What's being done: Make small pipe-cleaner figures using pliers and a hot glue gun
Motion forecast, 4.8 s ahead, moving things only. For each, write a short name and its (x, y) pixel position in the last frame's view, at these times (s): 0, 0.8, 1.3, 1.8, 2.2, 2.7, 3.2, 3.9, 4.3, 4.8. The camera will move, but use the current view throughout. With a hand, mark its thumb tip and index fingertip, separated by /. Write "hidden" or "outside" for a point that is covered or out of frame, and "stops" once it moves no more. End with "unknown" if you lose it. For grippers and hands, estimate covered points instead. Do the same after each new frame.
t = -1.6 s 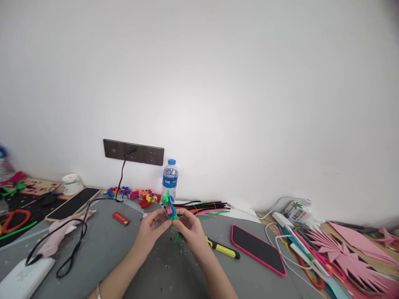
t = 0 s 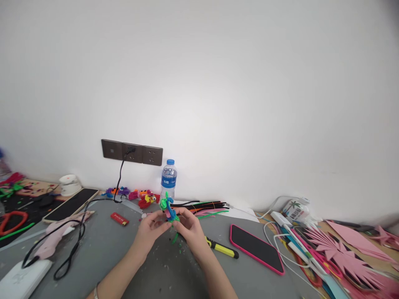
green, blue and pink pipe-cleaner figure: (169, 209) (169, 209) (169, 210) (168, 210) (169, 210) (168, 209) (172, 208) (178, 206) (176, 207) (174, 209)
left hand: (173, 220)/(172, 214) (172, 220)/(172, 214) (172, 220)/(171, 214) (172, 219)/(171, 210) (172, 220)/(171, 211) (173, 220)/(171, 211) (167, 213)/(169, 212) (171, 216)/(172, 217) stops
right hand: (173, 221)/(173, 215) (174, 219)/(173, 215) (175, 219)/(172, 215) (174, 219)/(173, 215) (174, 219)/(173, 215) (174, 218)/(172, 215) (176, 215)/(173, 214) (182, 212)/(176, 212) (181, 213)/(174, 214) (178, 216)/(172, 216)

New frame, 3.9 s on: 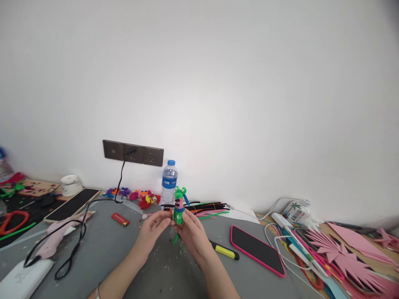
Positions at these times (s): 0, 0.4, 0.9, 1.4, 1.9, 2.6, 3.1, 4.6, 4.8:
green, blue and pink pipe-cleaner figure: (179, 207) (177, 207) (174, 210) (173, 212) (173, 211) (174, 213) (177, 215) stops
left hand: (172, 217)/(173, 218) (172, 219)/(173, 219) (173, 219)/(174, 221) (174, 221)/(178, 216) (173, 220)/(178, 216) (174, 223)/(180, 217) (172, 223)/(180, 223) (168, 221)/(170, 223) (170, 222)/(171, 223)
right hand: (183, 212)/(176, 213) (182, 214)/(175, 214) (179, 217)/(173, 217) (178, 218)/(171, 217) (178, 218)/(170, 216) (177, 220)/(169, 212) (178, 224)/(168, 214) (173, 226)/(169, 222) (173, 226)/(170, 220)

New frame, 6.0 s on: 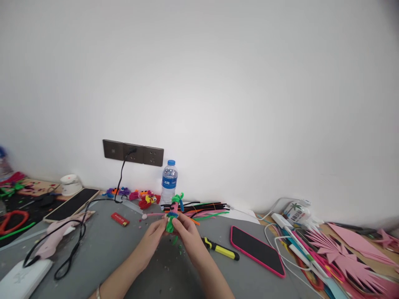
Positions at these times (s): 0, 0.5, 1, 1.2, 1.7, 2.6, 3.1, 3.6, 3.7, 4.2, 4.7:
green, blue and pink pipe-cleaner figure: (174, 212) (176, 214) (176, 214) (176, 214) (177, 215) (174, 216) (173, 216) (174, 212) (173, 210) (166, 205) (179, 227)
left hand: (166, 219)/(170, 220) (165, 221)/(168, 219) (165, 221)/(169, 220) (165, 221)/(169, 220) (165, 221)/(168, 222) (168, 216)/(168, 235) (170, 217)/(167, 235) (173, 219)/(175, 226) (175, 220)/(177, 220) (169, 216)/(168, 210) (176, 237)/(171, 243)
right hand: (173, 218)/(167, 220) (173, 221)/(169, 216) (173, 223)/(169, 217) (173, 222)/(169, 217) (173, 224)/(169, 217) (170, 224)/(169, 219) (169, 222)/(170, 221) (182, 213)/(172, 219) (180, 212)/(173, 218) (195, 205)/(190, 208) (209, 204)/(206, 206)

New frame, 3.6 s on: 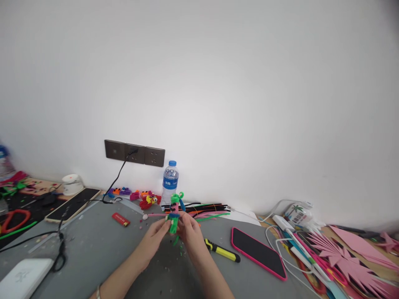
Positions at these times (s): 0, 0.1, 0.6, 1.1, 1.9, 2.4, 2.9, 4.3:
green, blue and pink pipe-cleaner figure: (175, 213) (174, 210) (167, 206) (179, 228) (181, 250) stops
orange pipe cleaner: (198, 224) (198, 224) (198, 224) (198, 224) (182, 214) (176, 222) (178, 225) (170, 228)
left hand: (174, 219)/(176, 227) (176, 220)/(177, 220) (170, 216)/(169, 211) (177, 237)/(171, 243) (174, 227)/(171, 227) (171, 215)/(167, 221) (172, 218)/(170, 221) (174, 224)/(169, 234)
right hand: (183, 214)/(173, 220) (181, 213)/(174, 219) (196, 206)/(191, 209) (210, 205)/(207, 207) (195, 218)/(190, 218) (186, 226)/(182, 224) (185, 224)/(182, 220) (217, 280)/(220, 244)

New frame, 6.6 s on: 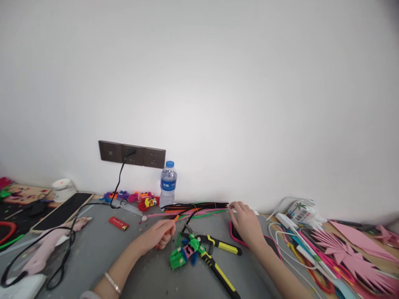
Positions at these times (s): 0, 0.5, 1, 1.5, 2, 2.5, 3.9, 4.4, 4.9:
orange pipe cleaner: (174, 223) (167, 230) (167, 227) (171, 225) (179, 226) (178, 227) (173, 234) (179, 223) (182, 227)
yellow and black pliers: (208, 249) (208, 249) (223, 245) (210, 237) (203, 246) (202, 247) (211, 235) (211, 235) (208, 232)
left hand: (177, 220)/(171, 234) (175, 223)/(175, 228) (175, 223)/(175, 228) (176, 220)/(179, 228) (182, 225)/(179, 234) (183, 226)/(182, 235) (177, 220)/(179, 229) (178, 224)/(177, 223) (180, 225)/(178, 226)
right hand: (229, 211)/(228, 211) (220, 274)/(216, 233) (235, 263)/(228, 240) (219, 257)/(211, 235) (218, 271)/(207, 247) (215, 266)/(204, 244) (219, 250)/(215, 224) (214, 245)/(215, 223) (212, 237)/(213, 226)

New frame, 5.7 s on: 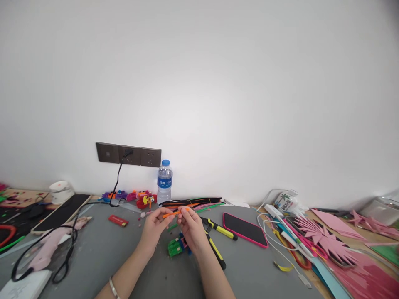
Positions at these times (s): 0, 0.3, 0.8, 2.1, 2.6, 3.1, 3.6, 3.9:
left hand: (175, 215)/(172, 215) (174, 216)/(172, 217) (175, 217)/(173, 220) (174, 214)/(172, 221) (180, 221)/(178, 227) (176, 216)/(174, 219) (175, 215)/(174, 221) (176, 217)/(175, 225)

